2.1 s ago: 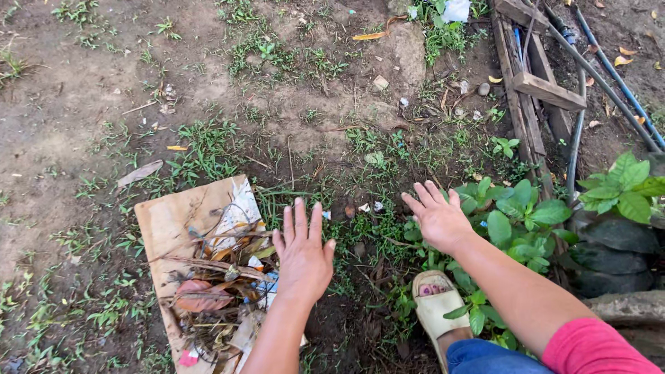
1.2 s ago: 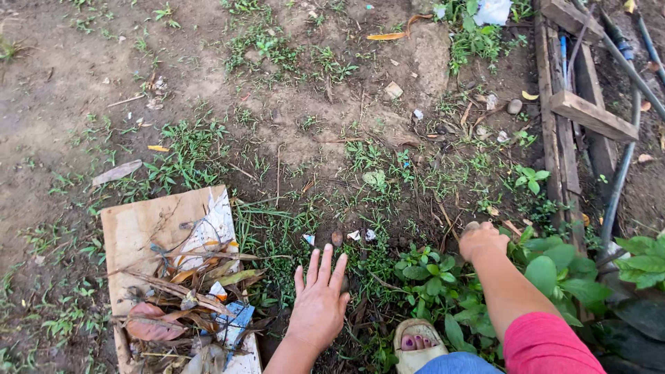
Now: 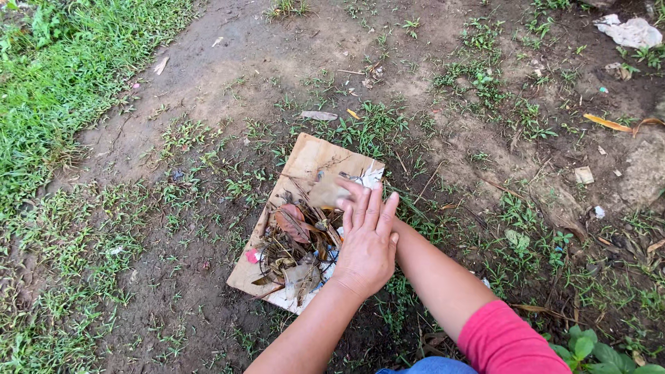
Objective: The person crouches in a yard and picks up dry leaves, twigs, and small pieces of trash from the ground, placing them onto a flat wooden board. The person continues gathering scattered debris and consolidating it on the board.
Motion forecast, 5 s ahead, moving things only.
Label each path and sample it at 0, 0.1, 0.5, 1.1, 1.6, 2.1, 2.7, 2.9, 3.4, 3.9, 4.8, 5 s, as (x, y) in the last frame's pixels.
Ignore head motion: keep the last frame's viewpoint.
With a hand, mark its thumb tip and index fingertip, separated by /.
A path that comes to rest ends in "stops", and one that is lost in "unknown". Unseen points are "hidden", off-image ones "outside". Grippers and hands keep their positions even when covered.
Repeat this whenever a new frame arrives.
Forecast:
tan dry leaf: (326, 192) (312, 188) (289, 185) stops
bunch of reddish-brown leaf and twigs: hidden hidden hidden hidden hidden (663, 303) (663, 303) (663, 303) (630, 293) (623, 309) outside outside
left hand: (394, 236)/(391, 193) (393, 234)/(391, 192) (415, 245)/(409, 202) (498, 268)/(500, 221) (557, 293)/(566, 246) (567, 311)/(580, 268) (563, 308)/(571, 264) (557, 306)/(565, 264) (553, 307)/(555, 266) (550, 308)/(550, 268) (545, 311)/(547, 270) (538, 305)/(538, 266)
right hand: (349, 202)/(342, 187) (351, 202)/(344, 188) (392, 248)/(389, 214) (484, 270)/(495, 233) (554, 323)/(564, 292) outside/(596, 372) (561, 320)/(575, 312) (555, 312)/(565, 312) (556, 305)/(564, 301) (577, 319)/(590, 322) outside outside

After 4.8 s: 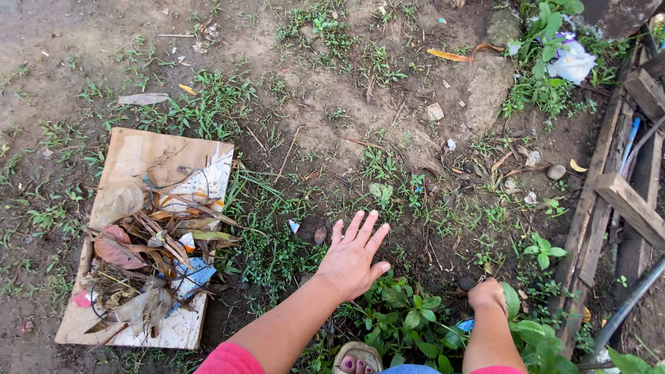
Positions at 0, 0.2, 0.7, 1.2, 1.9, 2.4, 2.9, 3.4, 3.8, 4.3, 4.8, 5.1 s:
bunch of reddish-brown leaf and twigs: (468, 292) (471, 292) (403, 260) (245, 226) (173, 189) stops
small round brown scrap: (320, 235) (320, 235) (320, 235) (320, 235) (320, 235) (309, 234) (287, 220) hidden hidden hidden hidden hidden
left hand: (389, 266)/(386, 224) (383, 263)/(378, 223) (303, 246)/(292, 206) (165, 232)/(133, 199) (186, 226)/(163, 194) (200, 231)/(179, 198) (201, 230)/(178, 199) (174, 235)/(148, 208) (165, 234)/(129, 204) (203, 185)/(162, 151) (207, 169)/(185, 118) (150, 150)/(123, 97)
right hand: (476, 288)/(491, 280) (479, 291)/(487, 287) (398, 236)/(402, 231) (176, 213)/(167, 193) (290, 237)/(287, 231) (311, 254)/(304, 248) (270, 238)/(274, 234) (217, 250)/(196, 210) (203, 232)/(184, 183) (267, 189)/(259, 140) (298, 165)/(290, 117) (267, 148)/(252, 100)

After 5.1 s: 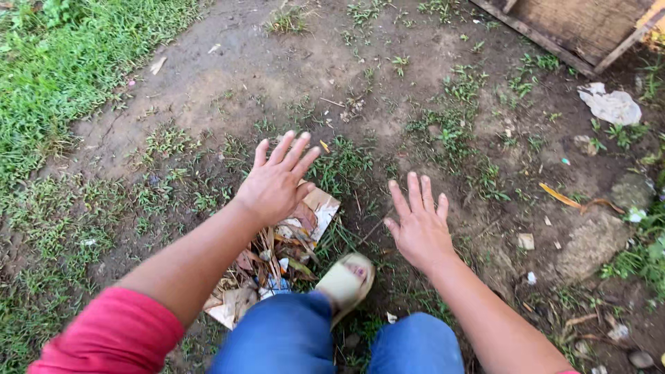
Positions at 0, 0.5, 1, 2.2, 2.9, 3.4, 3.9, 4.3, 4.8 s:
long grey dry leaf: (292, 135) (292, 135) (292, 135) (290, 129) (272, 130) (288, 121) stops
left hand: (309, 189)/(314, 150) (301, 170)/(296, 151) (306, 156)/(297, 141) (289, 131)/(288, 129) (274, 130)/(273, 129) (362, 113)/(354, 87) (453, 124)/(448, 90) (527, 123)/(520, 86) (594, 127)/(589, 85)
right hand: (386, 222)/(394, 182) (355, 175)/(357, 139) (355, 139)/(355, 105) (374, 128)/(382, 98) (365, 126)/(366, 98) (394, 117)/(392, 87) (489, 131)/(503, 98) (551, 135)/(575, 103) (575, 150)/(601, 120)

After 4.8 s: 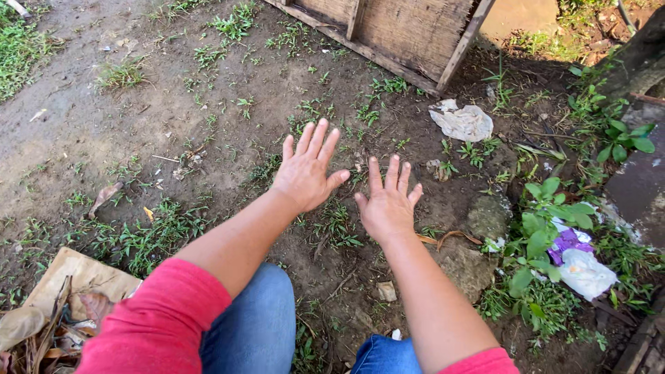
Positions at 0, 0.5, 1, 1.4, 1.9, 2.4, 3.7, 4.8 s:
large pale crumpled leaf: (463, 122) (463, 122) (463, 122) (463, 122) (463, 122) (463, 122) (456, 110) (448, 166)
left hand: (348, 175)/(335, 129) (390, 158)/(383, 108) (421, 186)/(421, 146) (418, 189)/(429, 163) (405, 175)/(415, 162) (419, 159)/(425, 149) (434, 110)/(438, 109) (434, 169)/(447, 161)
right hand: (356, 196)/(374, 158) (387, 204)/(409, 168) (416, 218)/(445, 187) (453, 220)/(482, 191) (417, 181)/(436, 152) (411, 165)/(432, 139) (430, 161)/(452, 134) (478, 201)/(496, 170)

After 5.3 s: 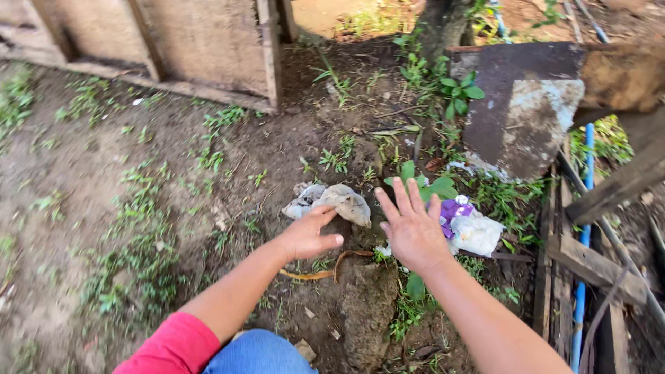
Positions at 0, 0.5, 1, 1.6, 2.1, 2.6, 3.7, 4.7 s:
large pale crumpled leaf: (337, 204) (281, 236) (234, 308) (161, 372) outside hidden hidden hidden
left hand: (339, 241)/(332, 209) (288, 250)/(277, 223) (211, 316)/(205, 291) outside/(116, 373) outside outside (411, 265)/(407, 210) (383, 276)/(382, 225)
right hand: (384, 225)/(379, 189) (302, 259)/(284, 219) (248, 325)/(213, 293) outside/(117, 373) outside/(132, 365) (224, 333)/(192, 292) (466, 216)/(469, 180) (464, 273)/(451, 250)

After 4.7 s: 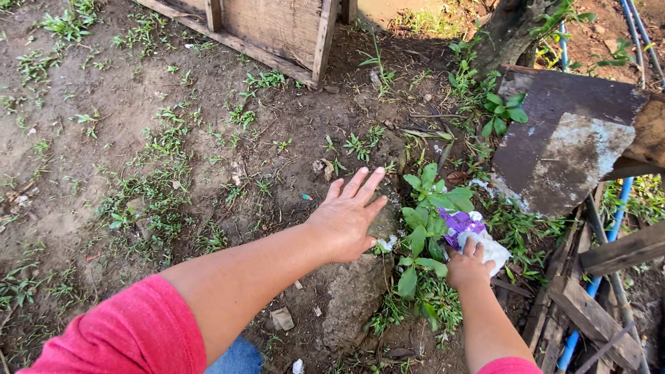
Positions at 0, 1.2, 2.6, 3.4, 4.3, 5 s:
purple wrapper with white tissue: (475, 239) (462, 167) (117, 281) hidden hidden hidden
left hand: (373, 243)/(382, 197) (368, 233)/(377, 183) (79, 302)/(67, 296) unknown
right hand: (456, 270)/(448, 246) (470, 196)/(475, 170) (189, 295)/(129, 272) (214, 269)/(171, 232) (368, 185)/(364, 133) (372, 230)/(364, 219)

